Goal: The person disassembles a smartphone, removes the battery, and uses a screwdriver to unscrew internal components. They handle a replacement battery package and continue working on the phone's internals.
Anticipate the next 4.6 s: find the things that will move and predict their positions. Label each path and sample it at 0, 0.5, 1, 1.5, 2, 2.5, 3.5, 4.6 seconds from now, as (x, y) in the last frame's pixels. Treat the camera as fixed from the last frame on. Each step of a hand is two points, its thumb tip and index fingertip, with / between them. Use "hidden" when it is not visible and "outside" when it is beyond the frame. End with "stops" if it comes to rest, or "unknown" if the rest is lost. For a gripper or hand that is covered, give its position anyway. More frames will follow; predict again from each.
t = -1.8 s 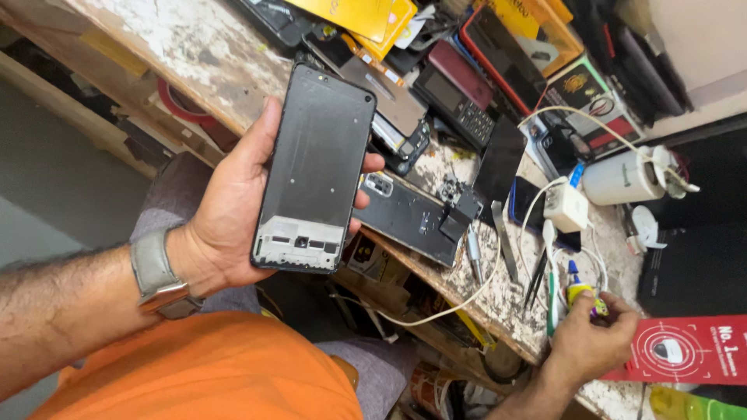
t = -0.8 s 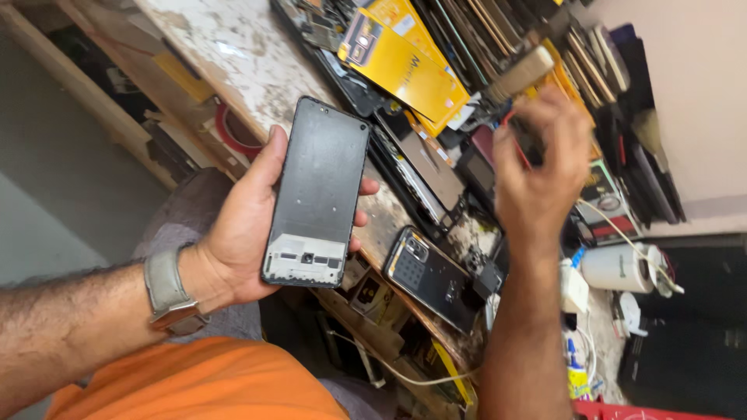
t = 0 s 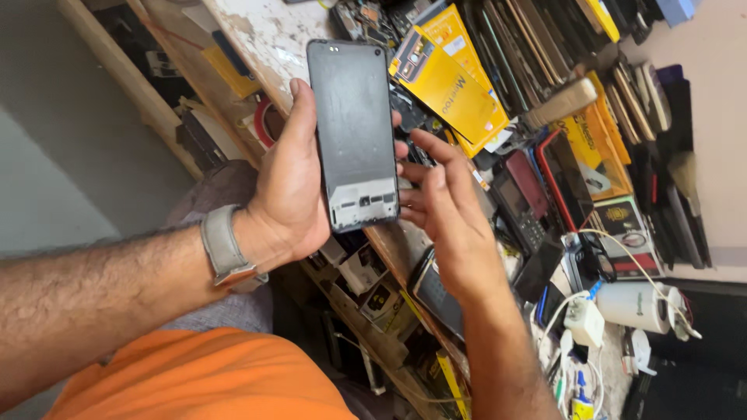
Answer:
black smartphone chassis: (354, 134) (353, 142) (348, 140) (335, 136) (314, 128) stops
yellow-backed Meetoo replacement screen: (449, 91) (449, 91) (449, 91) (449, 91) (449, 91) (449, 91) (449, 67) hidden
left hand: (294, 84)/(382, 98) (288, 79)/(351, 80) (281, 62)/(336, 95) (252, 79)/(304, 106) (260, 87)/(283, 97) (291, 121)/(294, 98) (345, 328)/(363, 282) (377, 234)/(400, 287)
right hand: (439, 170)/(422, 138) (471, 145)/(423, 133) (469, 139)/(424, 126) (474, 162)/(436, 137) (509, 181)/(523, 131) (671, 218)/(544, 142) (439, 103)/(462, 40) (516, 379)/(607, 333)

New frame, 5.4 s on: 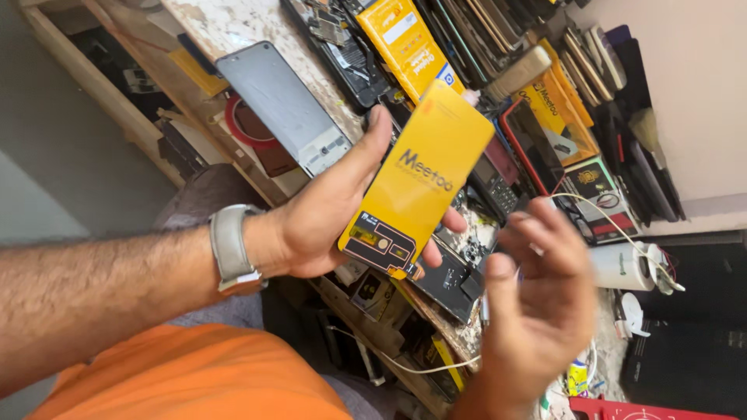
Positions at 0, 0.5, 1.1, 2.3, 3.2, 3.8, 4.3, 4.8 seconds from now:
yellow-backed Meetoo replacement screen: (417, 181) (431, 183) (390, 179) (393, 192) (361, 213) (371, 167) (387, 184) (388, 186)
clear protective film: hidden hidden (390, 179) (392, 208) (482, 20) (451, 62) stops
left hand: (373, 107)/(468, 161) (387, 134)/(469, 160) (348, 110)/(435, 134) (343, 141)/(440, 158) (304, 133)/(406, 163) (294, 77)/(410, 114) (311, 87)/(431, 142) (310, 84)/(434, 145)
right hand: (490, 255)/(525, 229) (430, 274)/(472, 247) (414, 270)/(442, 232) (378, 263)/(410, 225) (528, 5)/outside (496, 232)/(492, 215) (438, 275)/(447, 255) (438, 286)/(452, 251)

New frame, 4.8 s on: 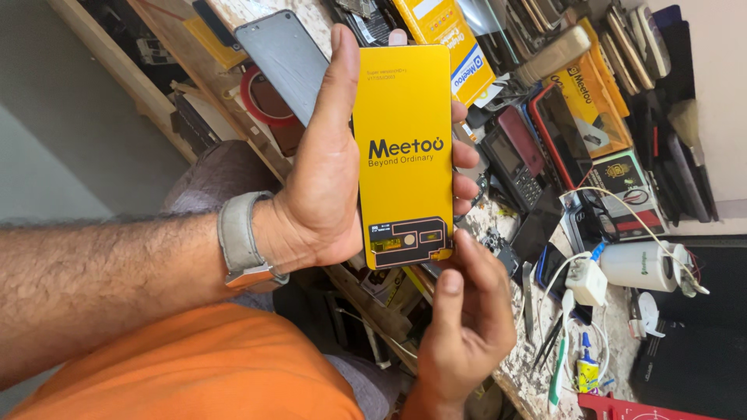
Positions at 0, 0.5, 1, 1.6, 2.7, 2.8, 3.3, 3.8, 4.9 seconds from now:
black smartphone chassis: (288, 68) (288, 68) (288, 68) (288, 68) (324, 33) (327, 39) (345, 108) (362, 124) (384, 142)
yellow-backed Meetoo replacement screen: (405, 156) (405, 157) (433, 233) (554, 218) (546, 240) (553, 227) (515, 148) (481, 153) (428, 153)
left hand: (323, 36)/(457, 115) (326, 40)/(456, 108) (397, 124)/(488, 186) (266, 78)/outside outside outside (351, 55)/(415, 26) (385, 69)/(430, 26) (413, 97)/(460, 45)
right hand: (449, 271)/(466, 235) (476, 270)/(477, 242) (491, 298)/(442, 228) (581, 295)/(548, 214) (555, 308)/(527, 219) (534, 299)/(531, 212) (410, 230)/(520, 173) (390, 231)/(490, 172) (373, 237)/(436, 164)

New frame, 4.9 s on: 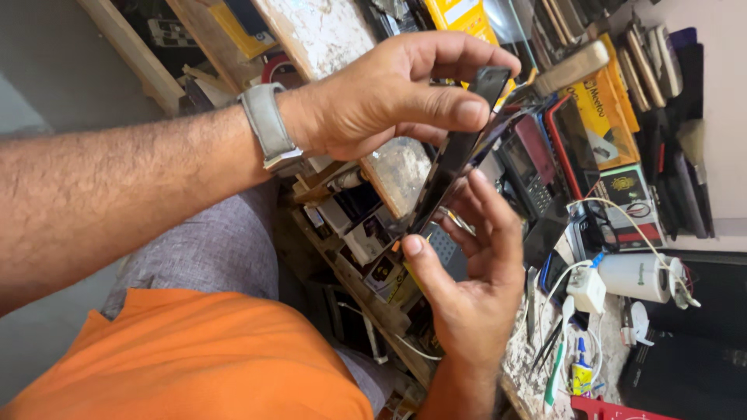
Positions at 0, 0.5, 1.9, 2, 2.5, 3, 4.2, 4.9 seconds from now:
black smartphone chassis: (455, 157) (446, 163) (451, 144) (452, 146) (459, 150) (458, 153) (508, 196) (500, 227)
yellow-backed Meetoo replacement screen: (469, 166) (459, 164) (447, 146) (448, 148) (453, 151) (452, 153) (486, 184) (490, 223)
left hand: (474, 114)/(513, 66) (469, 137)/(520, 69) (433, 98)/(455, 56) (433, 97)/(457, 57) (440, 101)/(463, 62) (439, 108)/(460, 65) (476, 133)/(501, 89) (486, 184)/(522, 147)
right hand: (407, 241)/(475, 177) (402, 241)/(463, 178) (478, 227)/(491, 196) (482, 233)/(489, 204) (476, 247)/(489, 234) (473, 247)/(490, 234) (589, 371)/(629, 376) (496, 279)/(507, 265)

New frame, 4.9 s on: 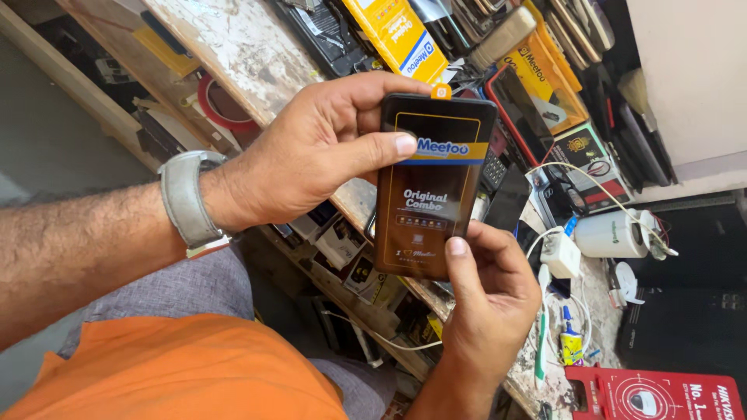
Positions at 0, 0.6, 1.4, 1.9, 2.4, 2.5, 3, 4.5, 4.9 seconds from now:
black smartphone chassis: (432, 187) (425, 156) (388, 130) (380, 147) (381, 155) (385, 154) (394, 152) (389, 168) (390, 167)
yellow-backed Meetoo replacement screen: (432, 187) (430, 156) hidden hidden hidden hidden hidden hidden hidden
black phone speaker module: hidden hidden (414, 210) (407, 219) (404, 198) (407, 201) (412, 209) (407, 221) (406, 220)
left hand: (407, 147)/(438, 102) (390, 115)/(416, 95) (393, 144)/(430, 104) (388, 150)/(415, 113) (398, 176)/(414, 125) (400, 180)/(419, 126) (409, 187)/(434, 129) (403, 192)/(428, 147) (402, 191)/(430, 151)
right hand: (458, 243)/(467, 226) (436, 223)/(455, 210) (463, 236)/(477, 221) (423, 237)/(440, 219) (459, 229)/(469, 217) (473, 227)/(472, 216) (452, 228)/(458, 214) (444, 229)/(443, 218) (445, 230)/(448, 197)

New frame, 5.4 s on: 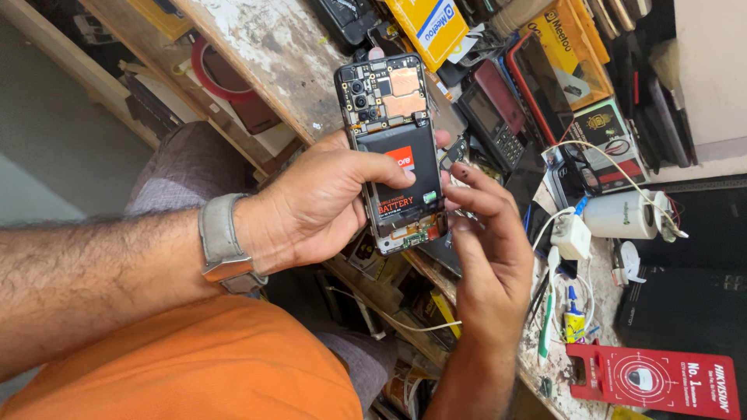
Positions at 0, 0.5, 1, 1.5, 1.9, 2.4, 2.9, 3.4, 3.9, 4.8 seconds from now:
black smartphone chassis: (391, 153) (389, 144) (394, 144) (384, 146) (385, 143) (406, 133) (407, 130) (405, 128) (410, 134) (408, 136)
black phone speaker module: (413, 217) (416, 224) (425, 223) (417, 222) (418, 220) (448, 219) (448, 219) (446, 215) (450, 218) (444, 223)
left hand: (403, 175)/(437, 136) (405, 169)/(433, 121) (410, 165)/(440, 126) (403, 160)/(424, 121) (401, 161)/(423, 122) (426, 166)/(449, 105) (429, 168)/(451, 104) (426, 163)/(449, 99) (430, 161)/(451, 99) (427, 168)/(450, 106)
right hand: (458, 223)/(452, 194) (420, 248)/(456, 217) (408, 243)/(456, 187) (403, 243)/(458, 200) (401, 245)/(455, 207) (399, 252)/(425, 229) (405, 239)/(424, 236) (407, 262)/(421, 263) (419, 245)/(493, 212) (407, 243)/(484, 198)

